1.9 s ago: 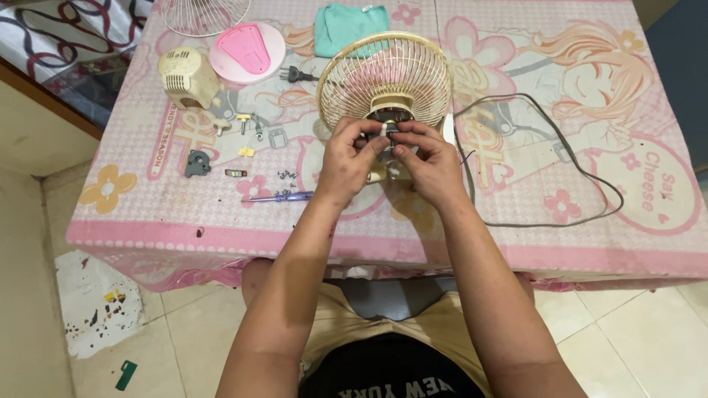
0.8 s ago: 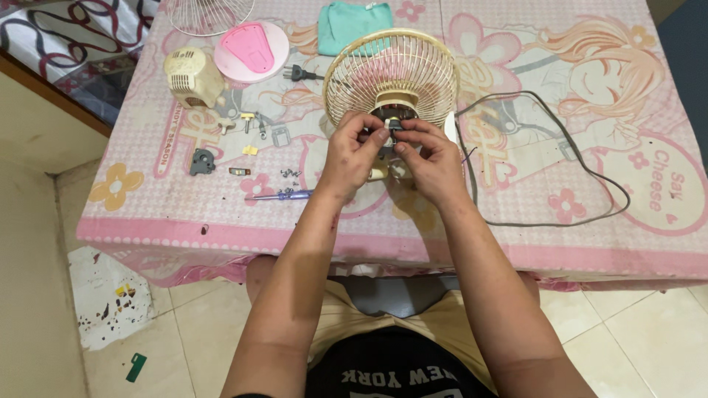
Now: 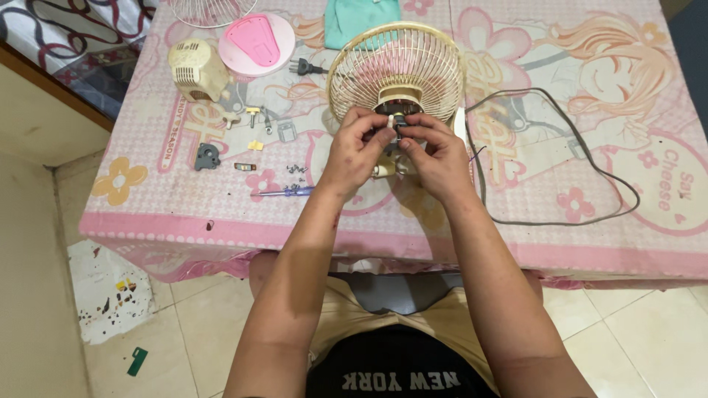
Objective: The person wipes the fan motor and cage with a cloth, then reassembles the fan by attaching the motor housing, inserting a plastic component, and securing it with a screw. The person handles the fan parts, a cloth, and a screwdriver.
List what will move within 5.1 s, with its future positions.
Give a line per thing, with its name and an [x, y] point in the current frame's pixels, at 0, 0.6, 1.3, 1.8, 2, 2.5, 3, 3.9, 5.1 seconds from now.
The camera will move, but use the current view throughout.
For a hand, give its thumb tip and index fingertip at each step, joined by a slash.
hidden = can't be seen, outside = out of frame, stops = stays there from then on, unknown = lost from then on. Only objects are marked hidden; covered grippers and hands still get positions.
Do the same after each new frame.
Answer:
left hand: [392, 131]/[391, 123] [395, 133]/[388, 122] [389, 128]/[389, 122] [389, 127]/[390, 121] [391, 133]/[393, 120] [390, 134]/[384, 118] [391, 135]/[388, 120] [392, 130]/[392, 122] [383, 145]/[372, 123]
right hand: [402, 145]/[402, 129] [401, 142]/[401, 130] [401, 143]/[401, 129] [401, 143]/[400, 129] [402, 144]/[402, 131] [401, 144]/[401, 131] [402, 145]/[401, 132] [403, 144]/[401, 131] [417, 147]/[425, 133]

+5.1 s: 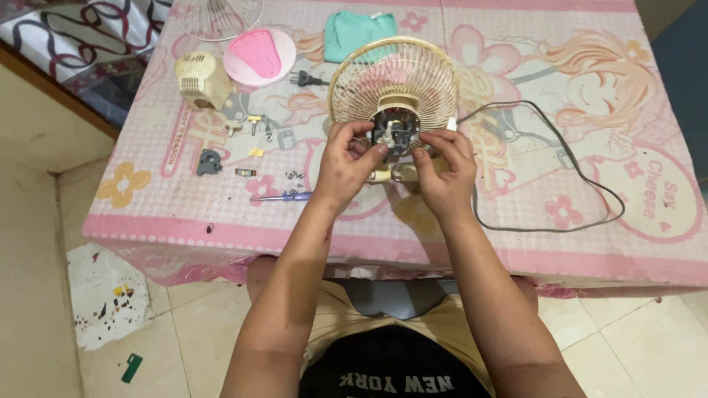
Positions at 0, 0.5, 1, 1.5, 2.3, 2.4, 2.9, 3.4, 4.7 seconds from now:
left hand: [384, 149]/[374, 128] [385, 153]/[375, 127] [396, 153]/[390, 129] [392, 153]/[380, 124] [391, 155]/[380, 125] [390, 157]/[379, 127] [310, 189]/[301, 174] [273, 209]/[271, 204] [217, 155]/[199, 141]
right hand: [417, 152]/[424, 138] [413, 153]/[423, 135] [414, 152]/[421, 142] [423, 149]/[431, 137] [422, 154]/[430, 145] [424, 158]/[430, 150] [357, 207]/[358, 200] [344, 203]/[345, 200] [254, 155]/[255, 147]

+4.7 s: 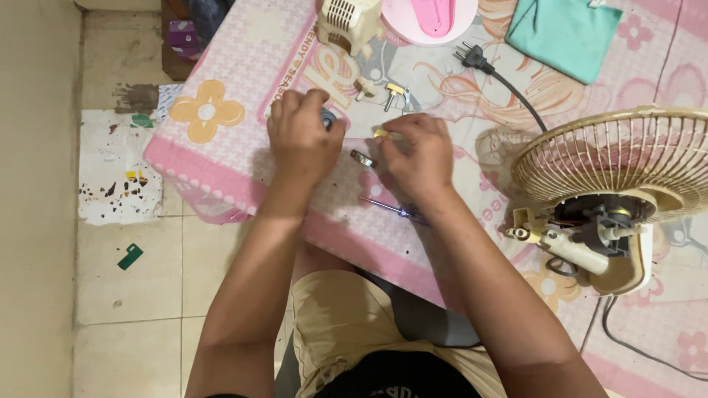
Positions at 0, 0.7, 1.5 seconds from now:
dark gray plastic gearbox cover: [325, 118] [430, 185] [615, 265]
left hand: [340, 123]/[326, 98] [427, 186]/[431, 175] [594, 262]/[600, 253]
right hand: [383, 141]/[387, 131] [437, 191]/[441, 172] [612, 294]/[653, 288]

